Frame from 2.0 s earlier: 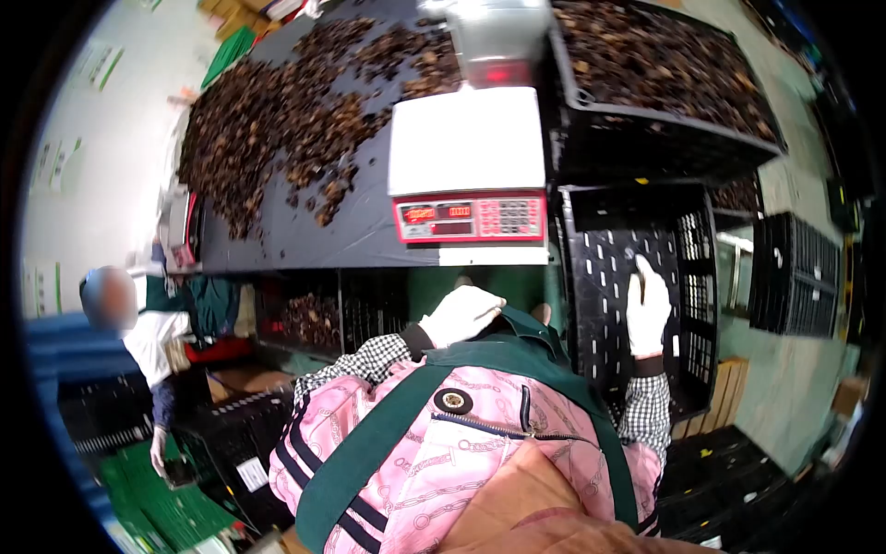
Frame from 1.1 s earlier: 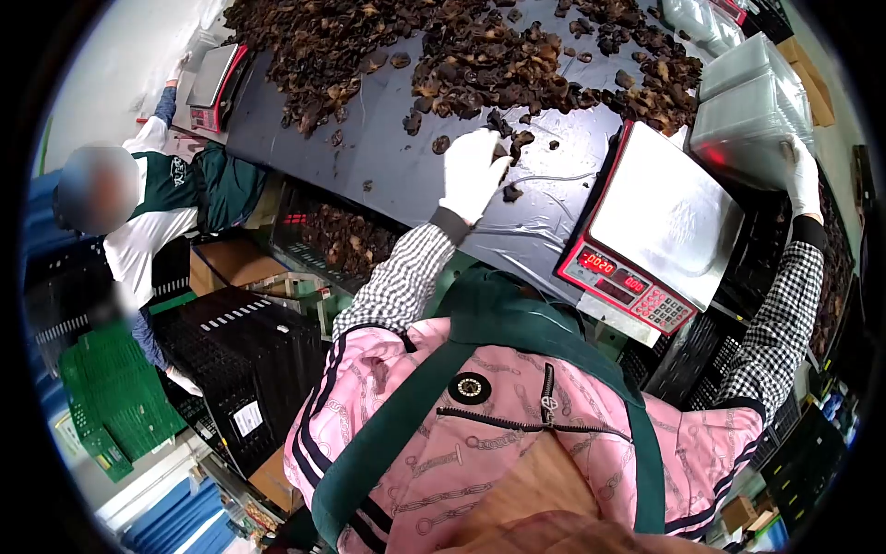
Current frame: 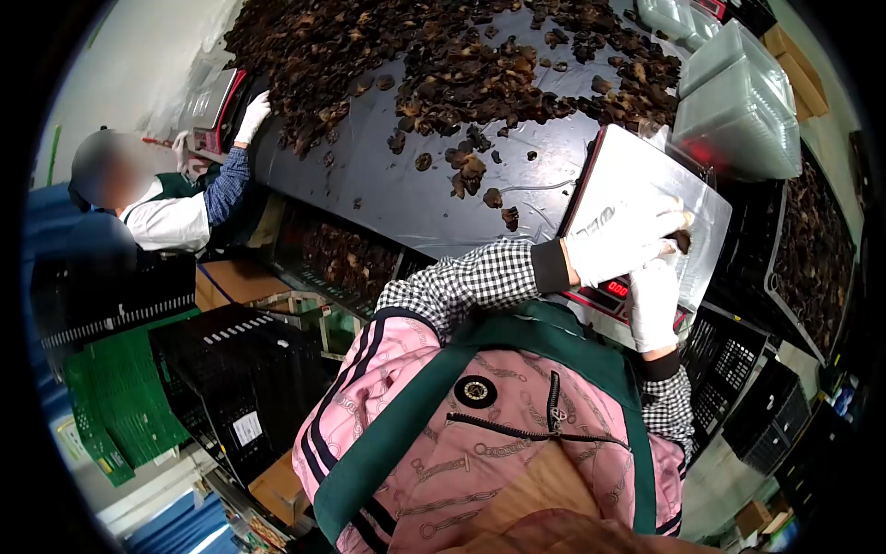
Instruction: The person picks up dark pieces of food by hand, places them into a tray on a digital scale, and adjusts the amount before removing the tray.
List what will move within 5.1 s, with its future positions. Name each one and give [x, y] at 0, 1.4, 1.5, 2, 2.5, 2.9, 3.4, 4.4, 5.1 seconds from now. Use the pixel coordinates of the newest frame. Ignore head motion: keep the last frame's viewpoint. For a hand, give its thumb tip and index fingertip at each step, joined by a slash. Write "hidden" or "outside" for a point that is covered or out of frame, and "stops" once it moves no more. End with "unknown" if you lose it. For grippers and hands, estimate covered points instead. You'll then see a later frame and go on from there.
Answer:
small clump of dark mushroom: [680, 240] [669, 254] stops
handful of dark mushrooms: [511, 217] [503, 208] [504, 204] [497, 234] [495, 209] [493, 189] [495, 225] [484, 210] [484, 222]
left hand: [665, 244]/[680, 226] [402, 210]/[407, 201] [457, 201]/[466, 190] [486, 226]/[496, 204] [425, 170]/[428, 158] [466, 184]/[473, 167] [471, 156]/[470, 143] [455, 128]/[462, 108] [387, 146]/[381, 131]
right hand: [636, 279]/[632, 262] [514, 212]/[514, 207] [518, 210]/[513, 202] [525, 217]/[503, 211] [470, 165]/[486, 157] [503, 169]/[498, 169] [501, 207]/[486, 210] [490, 194]/[484, 186] [487, 205]/[481, 200]

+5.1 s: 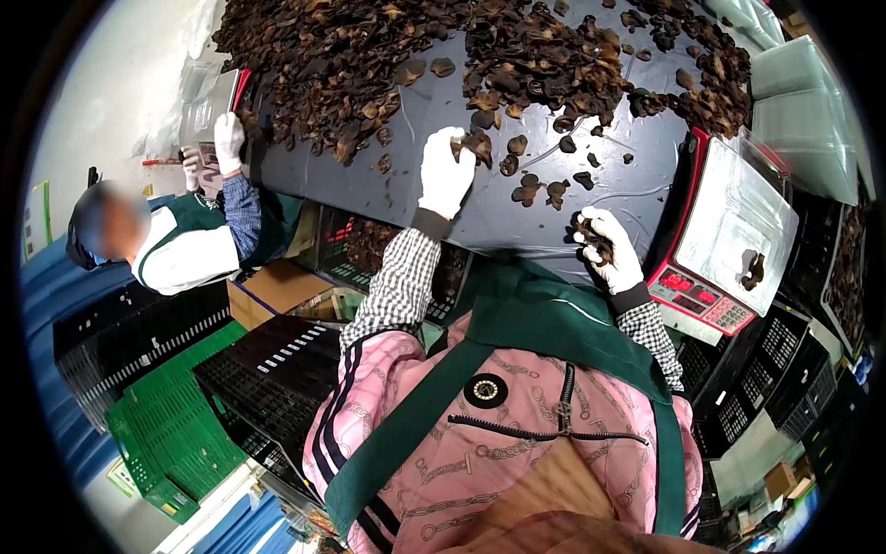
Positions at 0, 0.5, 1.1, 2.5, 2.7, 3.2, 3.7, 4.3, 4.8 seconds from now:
handful of dark mushrooms: [594, 240] [594, 243] [586, 218] [766, 261] [749, 250] stops
handful of dark mushrooms: hidden hidden hidden hidden hidden hidden [572, 202] [537, 170] [558, 178]
left hand: [468, 149]/[458, 132] [487, 150]/[480, 136] [501, 151]/[501, 141] [767, 272]/[770, 255] [722, 251]/[730, 233] [578, 145]/[572, 113] [551, 153]/[536, 119] [531, 166]/[539, 149] [516, 144]/[540, 127]
right hand: [596, 221]/[586, 213] [595, 225]/[586, 217] [570, 214]/[574, 212] [762, 261]/[778, 239] [775, 271]/[794, 251] [628, 235]/[624, 216] [578, 179]/[563, 182] [560, 148]/[530, 145] [577, 163]/[554, 160]

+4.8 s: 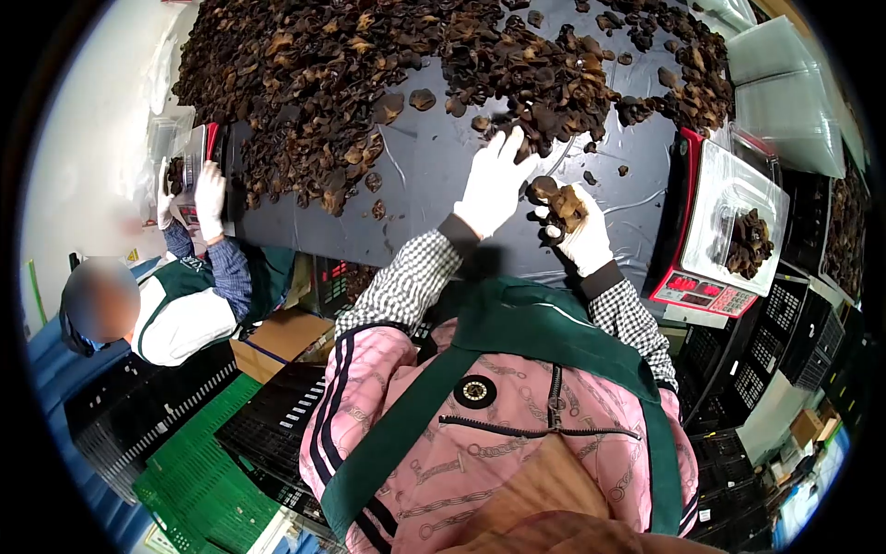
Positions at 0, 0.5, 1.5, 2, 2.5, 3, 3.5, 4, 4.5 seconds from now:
handful of dark mushrooms: [559, 204] [556, 232] [568, 208] [574, 196] [595, 229] [609, 226] [556, 187] [583, 222] [581, 242]
left hand: [513, 175]/[536, 155] [549, 225]/[554, 207] [510, 212]/[510, 206] [549, 142]/[552, 121] [434, 281]/[434, 276] [501, 142]/[509, 121] [517, 159]/[521, 136] [469, 165]/[479, 158] [519, 234]/[520, 205]
right hand: [577, 186]/[552, 185] [563, 197]/[539, 200] [560, 178]/[558, 154] [568, 190]/[570, 186] [607, 213]/[588, 205] [615, 201]/[605, 198] [552, 189]/[553, 170] [584, 201]/[575, 205] [584, 221]/[563, 217]

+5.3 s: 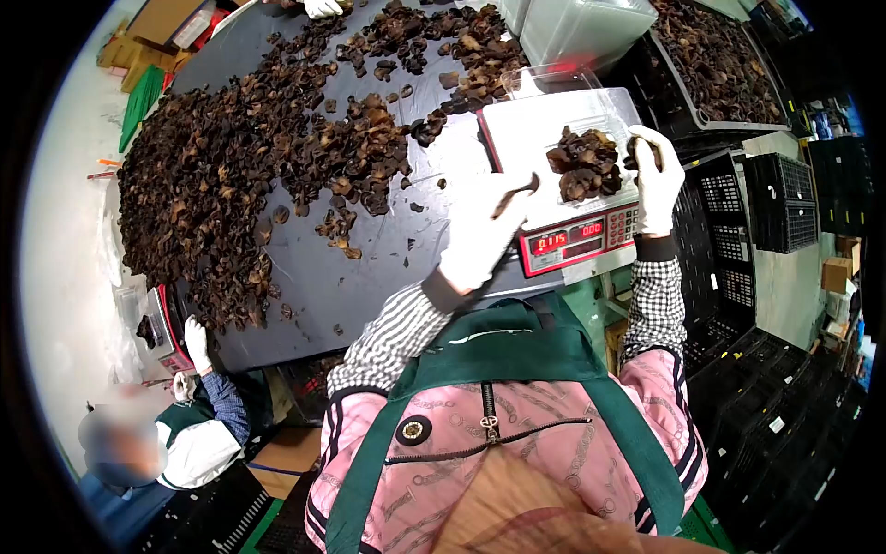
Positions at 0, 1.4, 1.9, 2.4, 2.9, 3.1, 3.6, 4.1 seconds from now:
left hand: [525, 199]/[522, 178] [579, 141]/[580, 126] [620, 175]/[623, 154] [541, 130]/[539, 126] [454, 182]/[449, 179] [476, 183]/[466, 166] [571, 146]/[566, 129] [540, 135]/[543, 122]
right hand: [638, 143]/[635, 131] [600, 141]/[595, 123] [628, 131]/[624, 122] [621, 142]/[613, 123] [616, 177]/[622, 165] [606, 199]/[614, 186] [611, 179]/[612, 164] [602, 172]/[602, 148]

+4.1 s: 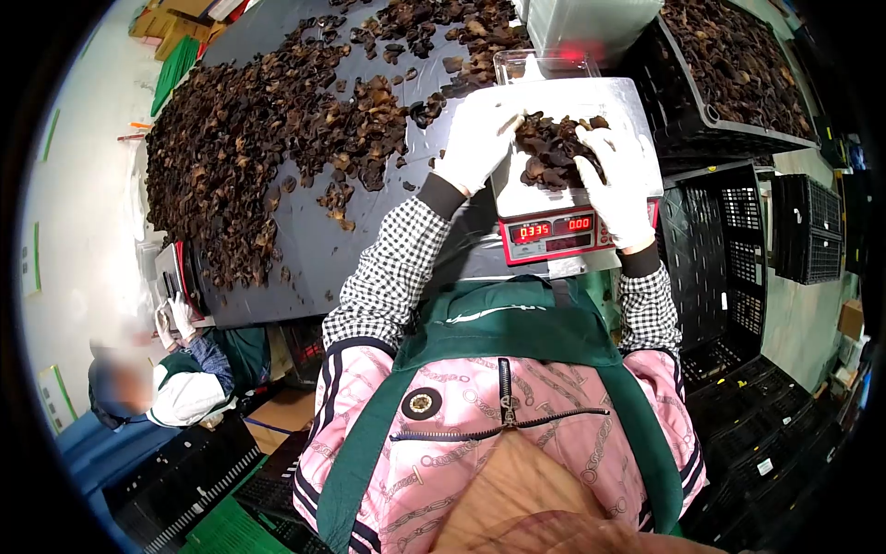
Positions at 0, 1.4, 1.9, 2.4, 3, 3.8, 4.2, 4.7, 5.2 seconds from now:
clear plastic clamshell tray: [555, 123] [555, 123] [555, 123] [555, 123] [558, 115] [566, 153] stops
left hand: [518, 120]/[521, 107] [488, 128]/[492, 119] [527, 153]/[534, 145] [498, 92]/[494, 78] [483, 15]/[506, 35] [444, 181]/[441, 162] [502, 172]/[492, 152] [478, 136]/[485, 131] [501, 152]/[497, 136]
right hand: [582, 162]/[581, 136] [632, 176]/[636, 166] [628, 187]/[633, 177] [630, 187]/[635, 174] [623, 186]/[618, 186] [626, 180]/[618, 177] [642, 133]/[644, 117] [637, 134]/[638, 119] [632, 167]/[639, 152]

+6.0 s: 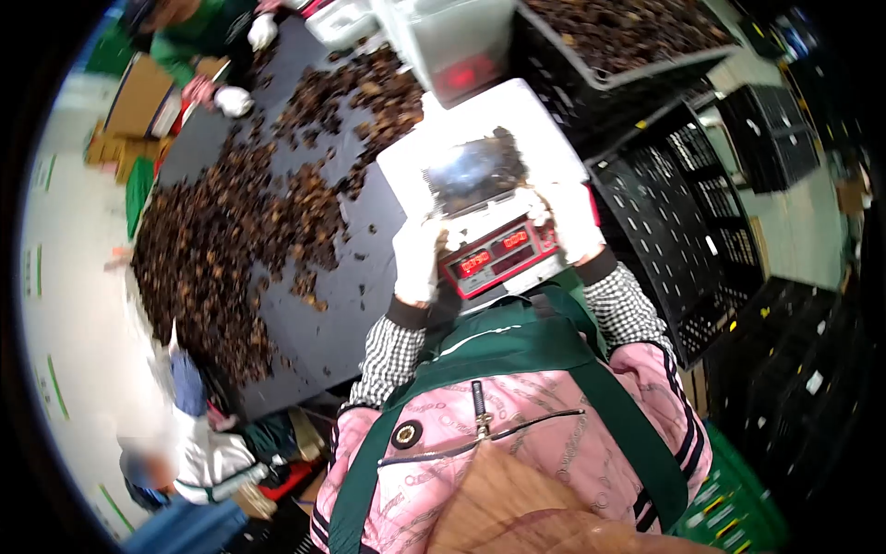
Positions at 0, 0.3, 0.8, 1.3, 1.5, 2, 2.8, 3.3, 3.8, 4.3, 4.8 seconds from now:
clear plastic clamshell tray: [478, 177] [586, 173] [652, 185] [654, 169] [651, 163] hidden hidden hidden hidden hidden hidden
clear plastic clamshell tray: hidden hidden outside outside [421, 33] [468, 166] [460, 158] stops
brown mushroom piece: hidden hidden hidden hidden hidden hidden [324, 190] [324, 190] [320, 180] [341, 238] [382, 257]
left hand: [440, 221]/[442, 213] [525, 238]/[520, 219] [456, 13]/outside outside [474, 67]/[468, 63] [485, 249]/[478, 225] [326, 222]/[313, 202] [315, 277]/[306, 261] [317, 184]/[313, 173] [333, 250]/[327, 231] [364, 265]/[367, 256]
right hand: [537, 183]/[530, 188] [558, 221]/[552, 212] [651, 190]/[648, 198] [653, 191]/[656, 191] [663, 201]/[666, 200] [674, 176]/[672, 168] [351, 214]/[340, 194] [363, 236]/[358, 228] [380, 262]/[371, 263] [359, 233]/[348, 238] [382, 251]/[379, 255]

